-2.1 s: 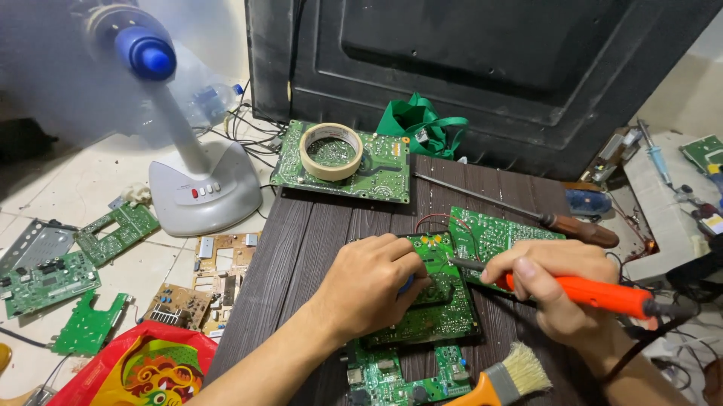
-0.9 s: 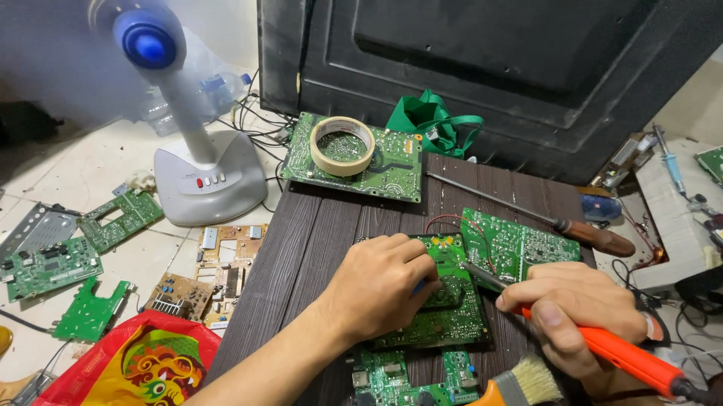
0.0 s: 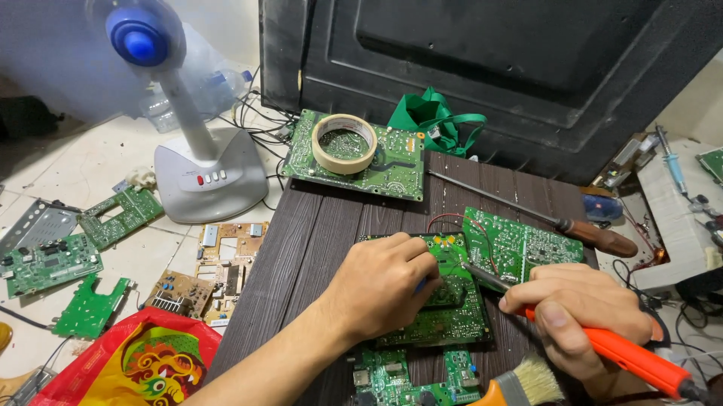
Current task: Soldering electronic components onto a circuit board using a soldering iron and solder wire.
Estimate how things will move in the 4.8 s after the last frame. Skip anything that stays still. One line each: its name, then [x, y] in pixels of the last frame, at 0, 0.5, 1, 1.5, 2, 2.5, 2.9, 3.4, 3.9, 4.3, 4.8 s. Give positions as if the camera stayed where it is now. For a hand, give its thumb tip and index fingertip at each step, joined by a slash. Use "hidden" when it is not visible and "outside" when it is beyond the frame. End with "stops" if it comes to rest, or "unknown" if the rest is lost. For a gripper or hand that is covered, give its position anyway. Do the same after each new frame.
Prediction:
orange soldering iron: [590, 338] [599, 323] [601, 322] [602, 323] [600, 323] [589, 338] [591, 333] [619, 320] [608, 321] [603, 327] [603, 327]
right hand: [548, 298]/[515, 310] [554, 290]/[546, 323] [560, 291]/[556, 327] [560, 289]/[548, 323] [556, 290]/[527, 306] [542, 302]/[513, 315] [543, 295]/[514, 312] [581, 285]/[565, 327] [567, 292]/[556, 326] [562, 293]/[551, 326] [566, 292]/[550, 324]

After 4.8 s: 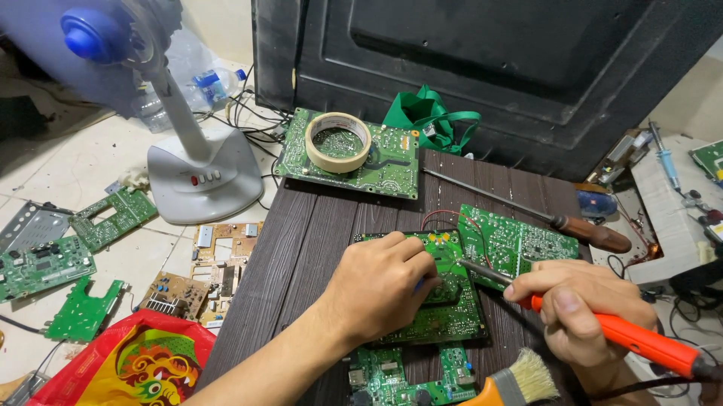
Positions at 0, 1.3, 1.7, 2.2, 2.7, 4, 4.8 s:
orange soldering iron: [596, 323] [576, 292] [578, 293] [605, 304] [597, 307] stops
right hand: [559, 288]/[545, 320] [520, 268]/[495, 294] [520, 265]/[495, 290] [558, 269]/[551, 316] [550, 273]/[549, 315] [547, 270]/[537, 311] [551, 269]/[549, 315]

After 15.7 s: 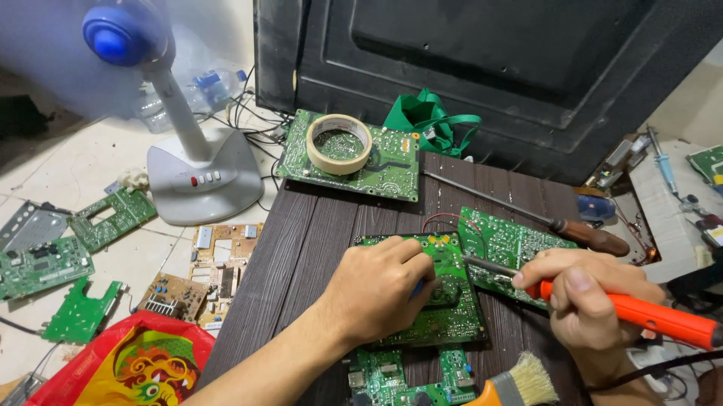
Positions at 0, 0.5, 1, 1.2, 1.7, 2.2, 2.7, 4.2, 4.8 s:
orange soldering iron: [608, 304] [610, 287] outside [676, 210] [678, 269] [615, 279] [595, 276] [590, 277] [588, 279]
small blue solder wire spool: [417, 289] [390, 261] [403, 258] [413, 228] [402, 236] [408, 253] stops
left hand: [435, 280]/[417, 281] [427, 263]/[414, 265] [439, 258]/[428, 262] [455, 242]/[441, 240] [446, 254]/[431, 252] [441, 262]/[430, 260] stops
right hand: [571, 273]/[560, 313] [577, 269]/[592, 274] outside/[701, 170] [711, 205]/[646, 176] [682, 241]/[651, 261] [600, 254]/[577, 271] [578, 254]/[558, 268] stops

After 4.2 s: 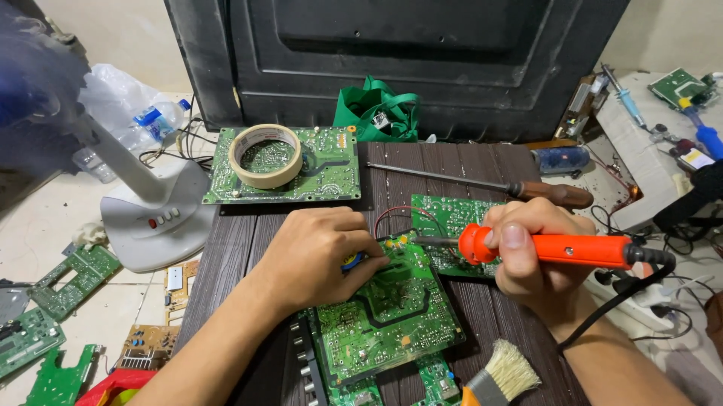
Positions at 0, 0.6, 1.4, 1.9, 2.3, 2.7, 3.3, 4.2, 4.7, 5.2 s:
orange soldering iron: [533, 247] [531, 250] [525, 263] [527, 267] [522, 267] [533, 270] [531, 265] [530, 266] [535, 265] [536, 262]
left hand: [387, 259]/[375, 258] [387, 258]/[375, 258] [389, 261]/[377, 259] [390, 261]/[376, 260] [389, 261]/[375, 259] [388, 263]/[375, 261] [390, 263]/[375, 259] [391, 263]/[374, 260] [391, 262]/[375, 259] [365, 265]/[364, 264]
right hand: [510, 227]/[500, 242] [510, 228]/[499, 245] [495, 245]/[487, 254] [498, 247]/[490, 258] [494, 249]/[487, 260] [501, 245]/[498, 261] [501, 246]/[494, 255] [502, 246]/[494, 255] [509, 244]/[499, 253] [512, 245]/[497, 257]

